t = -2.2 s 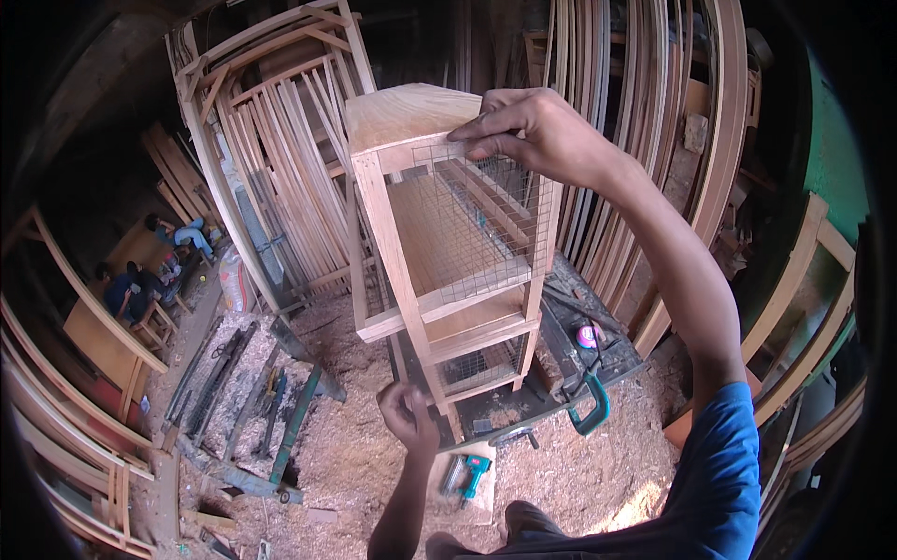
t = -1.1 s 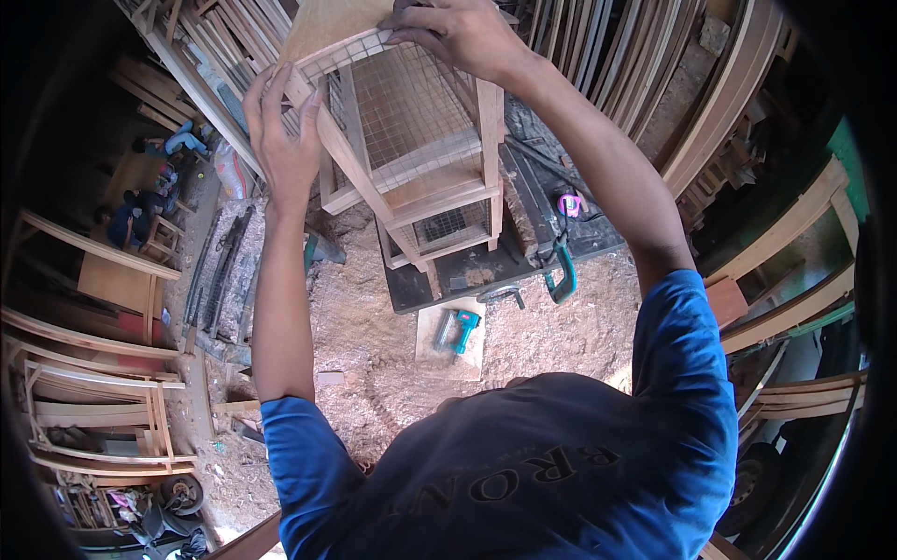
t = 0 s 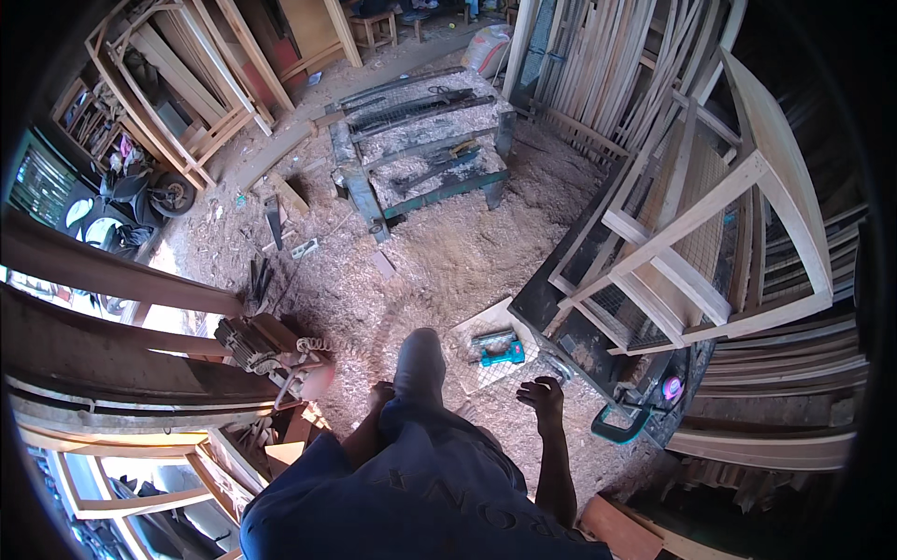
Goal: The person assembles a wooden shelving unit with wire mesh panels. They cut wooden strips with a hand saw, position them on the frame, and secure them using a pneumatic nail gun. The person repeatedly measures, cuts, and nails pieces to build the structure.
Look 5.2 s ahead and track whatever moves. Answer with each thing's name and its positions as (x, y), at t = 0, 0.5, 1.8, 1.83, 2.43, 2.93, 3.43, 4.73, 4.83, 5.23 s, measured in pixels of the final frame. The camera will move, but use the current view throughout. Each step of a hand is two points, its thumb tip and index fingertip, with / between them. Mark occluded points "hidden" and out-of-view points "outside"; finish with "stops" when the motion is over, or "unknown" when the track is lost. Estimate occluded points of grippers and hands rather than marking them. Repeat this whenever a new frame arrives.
wire mesh panel: (498, 364) (495, 221) (389, 166) (390, 169) (746, 255) (738, 247) (733, 248) (752, 278) (752, 272) (745, 255)
left hand: (393, 390)/(390, 389) (356, 372)/(357, 370) (362, 121)/(366, 112) (367, 130)/(374, 119) (693, 214)/(698, 193) (695, 211)/(688, 178) (696, 202)/(690, 176) (759, 209)/(780, 194) (783, 224)/(803, 222) (803, 242)/(814, 252)
right hand: (532, 385)/(534, 380) (513, 181)/(521, 181) (505, 173)/(511, 161) (515, 193)/(520, 174) (758, 328)/(776, 330) (753, 301)/(779, 325) (755, 302)/(778, 309) (728, 342)/(722, 351) (710, 330)/(700, 333) (695, 298)/(683, 294)

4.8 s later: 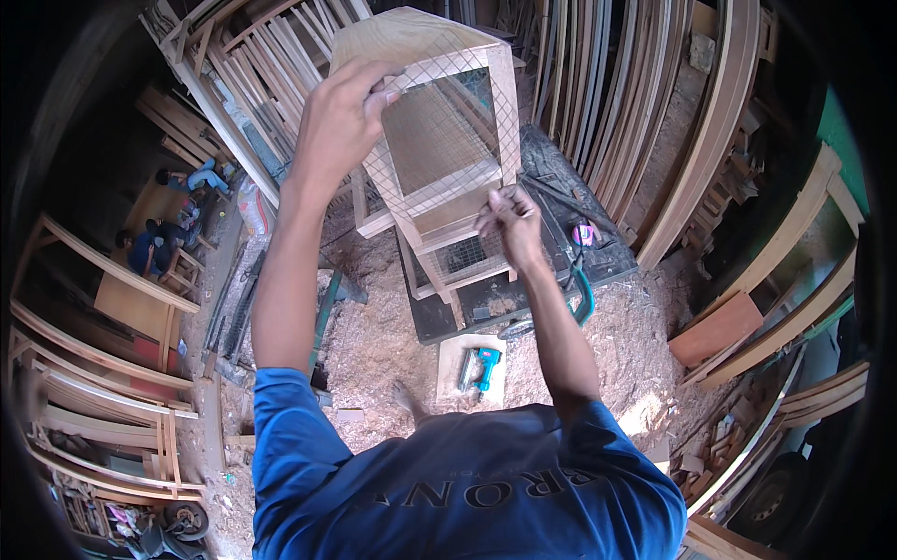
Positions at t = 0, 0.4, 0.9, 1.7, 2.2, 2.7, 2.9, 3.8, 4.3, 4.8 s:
left hand: (386, 96)/(394, 72) (437, 67)/(453, 56) (437, 69)/(448, 49) (369, 166)/(358, 170) (365, 150)/(351, 160) (372, 152)/(359, 164) (375, 153)/(357, 159) (368, 158)/(340, 133) stops
right hand: (491, 190)/(491, 199) (470, 188)/(464, 197) (475, 184)/(470, 191) (501, 116)/(510, 109) (501, 109)/(515, 104) (511, 106)/(521, 111) (515, 107)/(523, 111) (514, 113)/(523, 106) (502, 111)/(518, 104) (508, 108)/(512, 93)

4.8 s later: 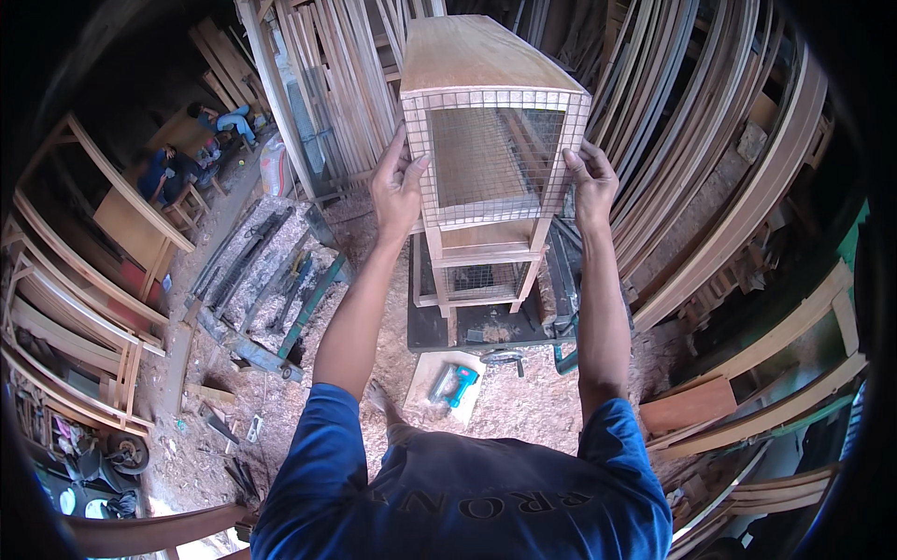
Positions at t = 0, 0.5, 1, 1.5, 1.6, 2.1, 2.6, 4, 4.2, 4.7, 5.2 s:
right hand: (565, 153)/(572, 139) (569, 161)/(583, 144) (565, 158)/(577, 142) (568, 156)/(577, 146) (567, 158)/(577, 152) (566, 155)/(577, 147) (563, 156)/(575, 153) stops

